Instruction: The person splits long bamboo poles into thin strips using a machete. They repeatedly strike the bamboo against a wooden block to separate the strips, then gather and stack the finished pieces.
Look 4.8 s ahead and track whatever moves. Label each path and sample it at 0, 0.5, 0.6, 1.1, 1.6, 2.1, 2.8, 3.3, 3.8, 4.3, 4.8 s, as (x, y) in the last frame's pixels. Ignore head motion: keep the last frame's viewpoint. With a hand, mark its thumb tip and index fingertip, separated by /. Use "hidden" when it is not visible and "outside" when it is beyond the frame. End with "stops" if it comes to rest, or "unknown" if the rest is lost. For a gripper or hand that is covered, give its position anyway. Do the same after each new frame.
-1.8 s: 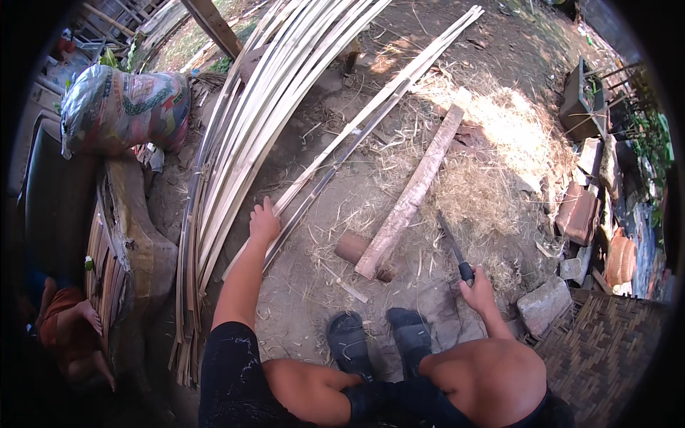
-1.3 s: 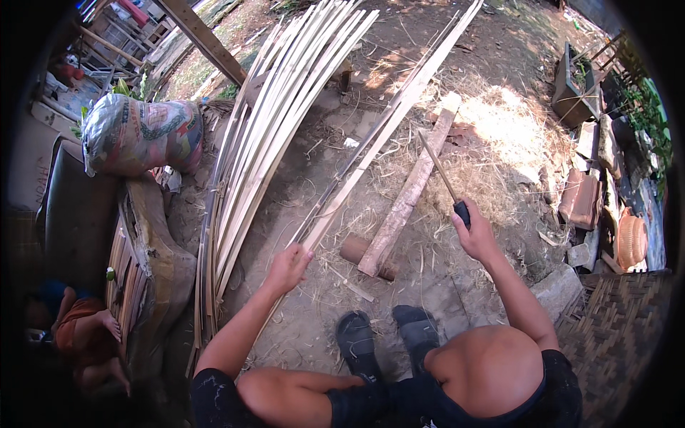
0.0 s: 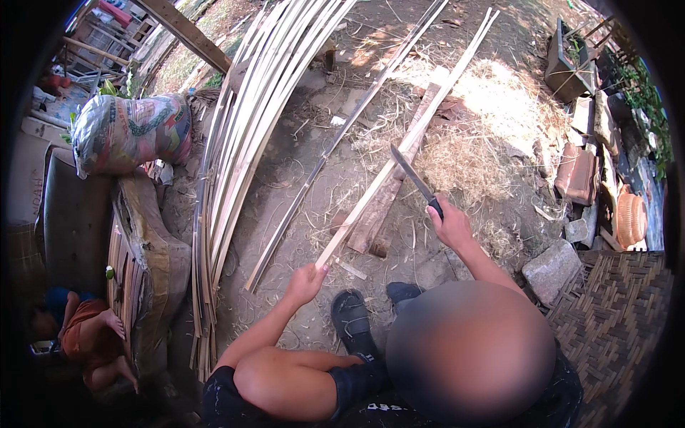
black-handled machete: (418, 183) (449, 173) (456, 184) (368, 278) (394, 193) (382, 218) (366, 252) (364, 244) (373, 236) (343, 303) (408, 227)
pale bamboo strip: (386, 171) (350, 150) (338, 138) (399, 129) (428, 145) (427, 141) (431, 137) (420, 143) (420, 144) (422, 147) (398, 160)
pale bamboo strip: hidden (366, 144) (333, 178) stops
pale bamboo strip: hidden (364, 154) (347, 172) stops
left hand: (327, 267)/(318, 276) (273, 244)/(264, 236) (266, 219)/(253, 208) (379, 164)/(379, 175) (412, 160)/(413, 158) (417, 157)/(416, 156) (426, 152)/(421, 152) (408, 157)/(408, 157) (416, 155)/(411, 163) (416, 157)/(410, 164) (329, 295)/(324, 286)
right hand: (429, 211)/(435, 194) (450, 189)/(456, 180) (455, 204)/(462, 195) (392, 293)/(387, 279) (411, 236)/(411, 233) (407, 263)/(404, 265) (398, 286)/(393, 273) (395, 280)/(394, 269) (409, 275)/(408, 258) (390, 305)/(389, 300) (408, 245)/(412, 245)

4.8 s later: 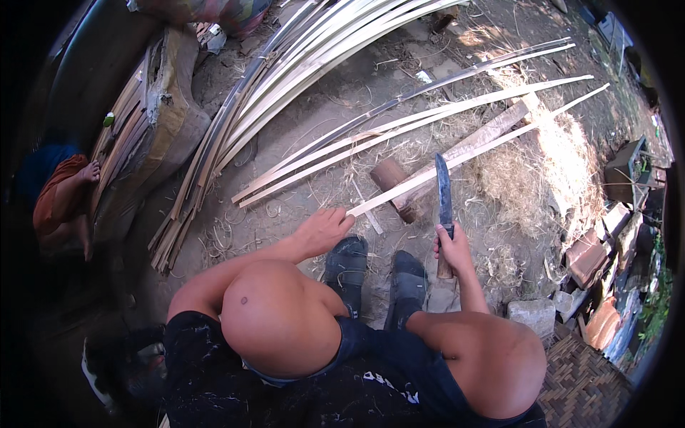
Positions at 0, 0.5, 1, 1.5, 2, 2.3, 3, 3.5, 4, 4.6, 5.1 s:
black-handled machete: (445, 209) (440, 210) (480, 177) (479, 182) (392, 220) (481, 189) (438, 197) (475, 189) (410, 209) (521, 193) (462, 193)
pale bamboo strip: (487, 148) (501, 140) (485, 151) (462, 161) (483, 159) (469, 165) (479, 164) (460, 170) (430, 186) (386, 200) (368, 209)
left hand: (344, 232)/(344, 221) (395, 177)/(401, 171) (347, 218)/(344, 227) (300, 228)/(296, 243) (327, 226)/(325, 236) (330, 228)/(325, 228) (325, 228)/(318, 244) (301, 237)/(296, 250) (355, 224)/(349, 217) (304, 235)/(296, 235) (295, 239)/(287, 256)
right hand: (438, 225)/(440, 226) (435, 234)/(449, 220) (476, 203)/(484, 200) (472, 206)/(478, 199) (423, 238)/(426, 222) (481, 215)/(485, 210) (443, 225)/(451, 213) (473, 215)/(479, 209) (420, 238)/(426, 224) (515, 211)/(520, 209) (457, 219)/(463, 209)

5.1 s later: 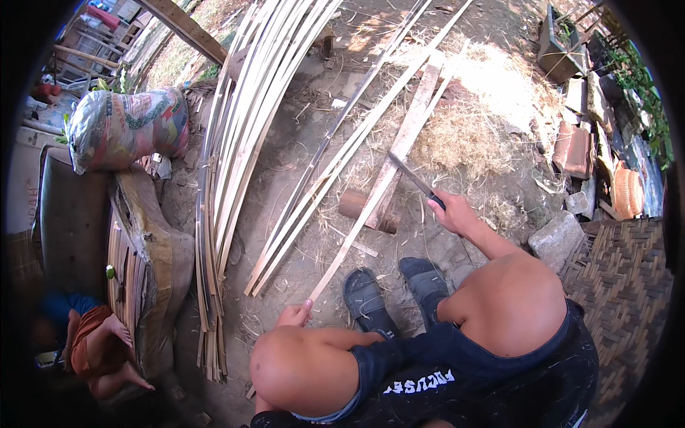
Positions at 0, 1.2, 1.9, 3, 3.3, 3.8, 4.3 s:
black-handled machete: (418, 182) (372, 240) (403, 171) (383, 222) (454, 147) (456, 140) (380, 221)
pale bamboo strip: (348, 244) (357, 230) (341, 243) (355, 240) (340, 256) (342, 256) (336, 260)
left hand: (307, 301)/(308, 318) (349, 250)/(343, 251) (333, 256)/(336, 271) (340, 255)/(344, 262) (330, 268)/(331, 271) (337, 263)/(337, 271) (331, 265)/(331, 283)
right hand: (427, 205)/(428, 194) (399, 257)/(395, 240) (416, 193)/(419, 182) (415, 227)/(413, 211) (464, 170)/(467, 163) (462, 161)/(468, 157) (417, 225)/(418, 211)

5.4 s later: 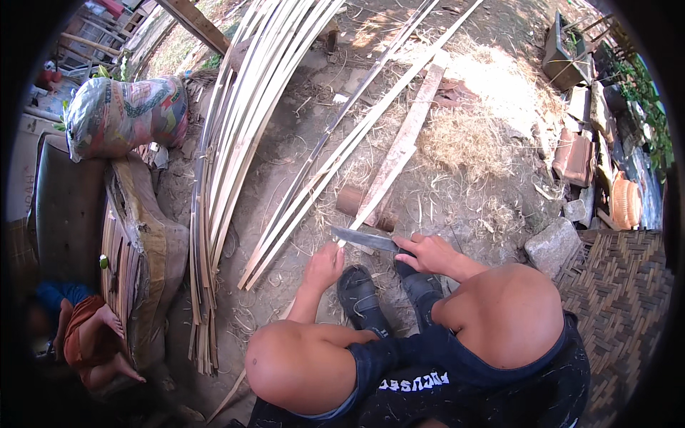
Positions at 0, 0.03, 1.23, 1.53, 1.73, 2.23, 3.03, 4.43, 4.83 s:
black-handled machete: (372, 241) (379, 227) (430, 170) (429, 182) (432, 186) (425, 185) (353, 234) (372, 208) (387, 183)
pale bamboo strip: (338, 246) (338, 247) (279, 240) (220, 240) (225, 247) (246, 255) stops
pale bamboo strip: (352, 134) (352, 134) (352, 134) (352, 134) (352, 134) (380, 100) (434, 134) (425, 125) (424, 127)
left hand: (339, 252)/(336, 252) (338, 253)/(334, 254) (283, 237)/(289, 245) (241, 197)/(239, 205) (252, 200)/(245, 200) (266, 207)/(256, 203) (420, 145)/(416, 146) (419, 135)/(419, 137) (419, 138)/(421, 138)
right hand: (411, 236)/(411, 221) (416, 230)/(417, 215) (442, 189)/(444, 183) (441, 203)/(442, 194) (444, 208)/(444, 199) (435, 212)/(437, 199) (405, 264)/(400, 256) (413, 237)/(409, 242) (418, 223)/(417, 226)

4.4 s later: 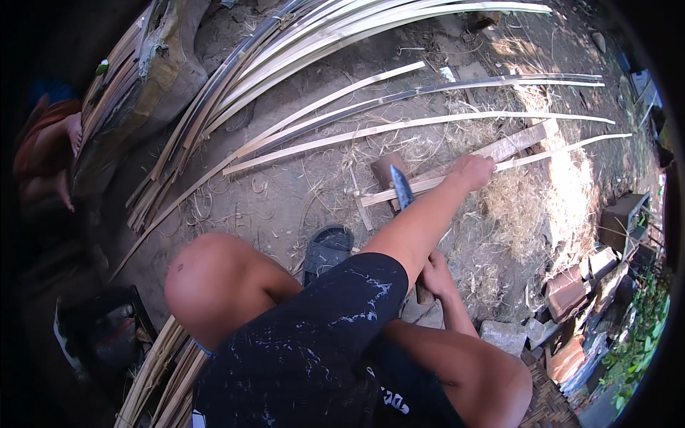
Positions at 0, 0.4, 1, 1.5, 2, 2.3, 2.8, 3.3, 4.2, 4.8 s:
black-handled machete: (404, 193) (432, 181) (436, 174) (448, 218) (382, 221) (440, 208) (465, 200) (392, 205) (424, 210) (432, 205)
pale bamboo strip: (501, 166) (499, 167) (501, 165) (496, 167) (505, 162) (500, 165) (491, 175) (502, 176) (479, 187) (465, 182)
left hand: (488, 168)/(485, 168) (486, 170)/(485, 170) (487, 169)/(483, 171) (385, 144)/(384, 138) (359, 201)/(362, 207) (357, 199)/(359, 207) (330, 207)/(328, 218) (326, 201)/(319, 214) (334, 210)/(334, 201) (329, 204)/(322, 217)
right hand: (418, 248)/(411, 249) (430, 238)/(425, 238) (417, 244)/(412, 244) (433, 243)/(443, 233) (397, 255)/(408, 237) (430, 241)/(443, 228) (443, 236)/(451, 226) (470, 227)/(481, 220) (441, 243)/(454, 230) (420, 236)/(430, 223)

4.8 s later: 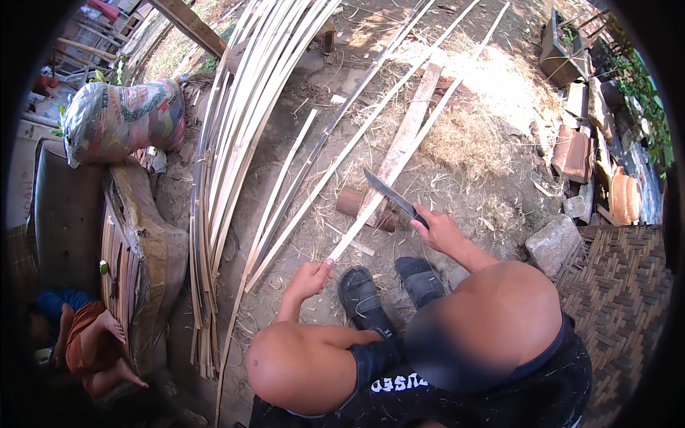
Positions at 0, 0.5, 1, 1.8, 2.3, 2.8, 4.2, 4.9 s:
black-handled machete: (397, 200) (370, 241) (370, 232) (415, 183) (400, 188) (383, 206) (412, 179) (448, 138)
pale bamboo strip: (402, 164) (401, 165) (402, 161) (380, 192) (367, 206) (361, 212) (347, 232) (349, 242)
left hand: (328, 260)/(332, 273) (345, 248)/(340, 253) (331, 257)/(330, 273) (308, 285)/(310, 299) (321, 278)/(318, 284) (333, 263)/(336, 273) (314, 283)/(317, 299) (311, 294)/(314, 302)
right hand: (408, 229)/(408, 213) (402, 253)/(400, 235) (411, 229)/(410, 211) (423, 219)/(423, 203) (416, 214)/(417, 200) (412, 226)/(412, 212) (420, 209)/(420, 194) (451, 164)/(455, 159)

